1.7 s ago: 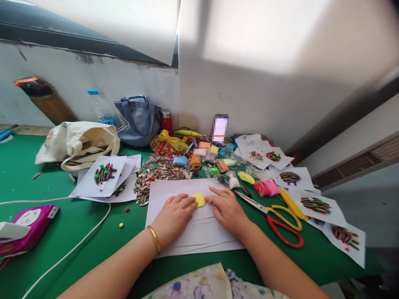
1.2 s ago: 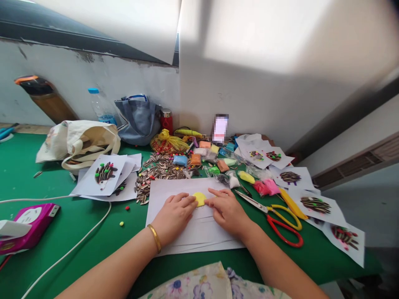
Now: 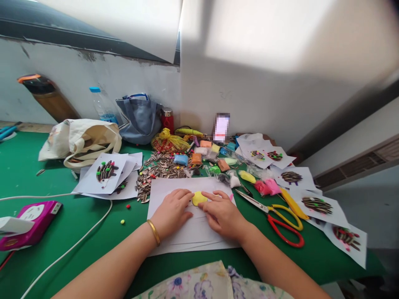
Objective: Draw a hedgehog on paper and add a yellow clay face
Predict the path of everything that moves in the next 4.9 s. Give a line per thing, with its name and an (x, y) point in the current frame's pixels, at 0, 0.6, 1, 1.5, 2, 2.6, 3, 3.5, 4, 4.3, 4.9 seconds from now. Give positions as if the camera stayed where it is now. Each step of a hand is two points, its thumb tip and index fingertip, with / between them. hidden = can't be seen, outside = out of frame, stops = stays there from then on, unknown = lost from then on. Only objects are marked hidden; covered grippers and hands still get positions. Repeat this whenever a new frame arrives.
left hand: (189, 212)/(196, 196) (190, 213)/(196, 195) (190, 213)/(196, 194) (190, 213)/(196, 194) (189, 212)/(196, 195) (190, 213)/(196, 195) (189, 213)/(196, 194) (189, 213)/(199, 198) (190, 213)/(202, 204) stops
right hand: (210, 214)/(202, 214) (205, 218)/(196, 216) (206, 216)/(195, 212) (206, 217)/(198, 217) (205, 217)/(196, 217) (207, 215)/(196, 211) (204, 214)/(194, 209) (218, 202)/(209, 199) (215, 204)/(207, 203) (214, 204)/(205, 201) (213, 209)/(204, 210)

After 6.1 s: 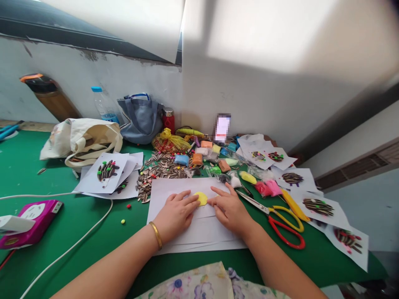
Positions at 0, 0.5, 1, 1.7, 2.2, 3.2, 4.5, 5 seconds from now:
left hand: (191, 213)/(203, 204) (191, 213)/(202, 204) (191, 213)/(202, 204) (192, 213)/(203, 204) (189, 214)/(198, 201) (191, 214)/(195, 196) (189, 214)/(193, 192) (189, 214)/(194, 192)
right hand: (218, 207)/(208, 206) (218, 210)/(208, 211) (216, 212)/(207, 212) (217, 209)/(207, 203) (210, 202)/(200, 196) (206, 205)/(194, 200) stops

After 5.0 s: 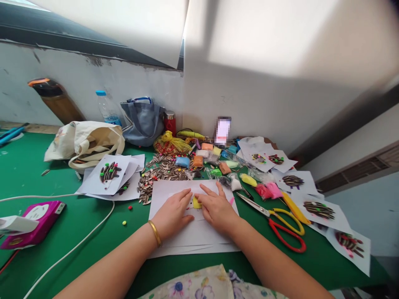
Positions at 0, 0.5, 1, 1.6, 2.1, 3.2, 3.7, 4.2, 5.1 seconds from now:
left hand: (190, 216)/(195, 194) (189, 217)/(194, 195) (190, 216)/(195, 195) (190, 216)/(195, 196) (196, 215)/(203, 204) (191, 206)/(192, 196) (187, 202)/(190, 200) (187, 204)/(191, 204) (187, 205)/(193, 202)
right hand: (206, 207)/(196, 202) (207, 211)/(195, 208) (207, 214)/(195, 210) (212, 212)/(200, 209) (218, 207)/(205, 201) (202, 198)/(199, 199) (194, 197)/(191, 199) (190, 198)/(192, 200) (201, 197)/(192, 195)

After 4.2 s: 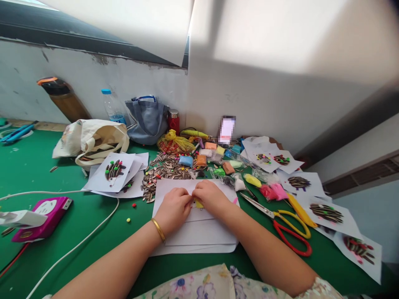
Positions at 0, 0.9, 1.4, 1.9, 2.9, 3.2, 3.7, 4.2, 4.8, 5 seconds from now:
left hand: (190, 202)/(194, 203) (190, 204)/(196, 201) (190, 203)/(196, 199) (191, 203)/(197, 199) (187, 200)/(193, 194) (187, 200)/(193, 195) (191, 205)/(198, 199) stops
right hand: (193, 197)/(195, 199) (204, 196)/(195, 194) (206, 195)/(198, 193) (207, 198)/(199, 197) (206, 203)/(196, 200) (207, 201)/(196, 198) (210, 199)/(198, 193) (211, 198)/(201, 193) (210, 200)/(200, 193) (208, 200)/(198, 195)

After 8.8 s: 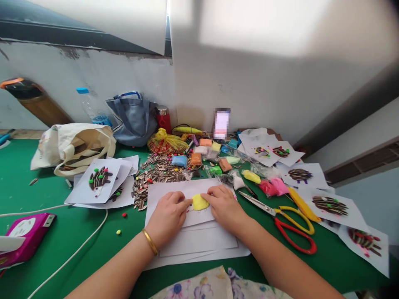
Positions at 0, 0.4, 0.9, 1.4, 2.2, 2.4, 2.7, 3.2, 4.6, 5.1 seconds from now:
pink clay sculpting tool: (234, 201) (234, 201) (234, 201) (234, 201) (234, 201) (234, 201) (234, 201) hidden (203, 212) (202, 211)
left hand: (185, 208)/(194, 202) (185, 207)/(193, 202) (185, 205)/(191, 200) (188, 209)/(196, 200) (188, 209)/(196, 201) (187, 208)/(195, 201) (189, 213)/(195, 202) (191, 217)/(194, 199) stops
right hand: (215, 204)/(201, 196) (211, 203)/(199, 195) (204, 209)/(190, 201) (220, 208)/(206, 199) (212, 214)/(199, 212) (208, 211)/(201, 199) (199, 210)/(197, 191) (210, 201)/(209, 195) (208, 211)/(206, 210) (203, 211)/(208, 215)

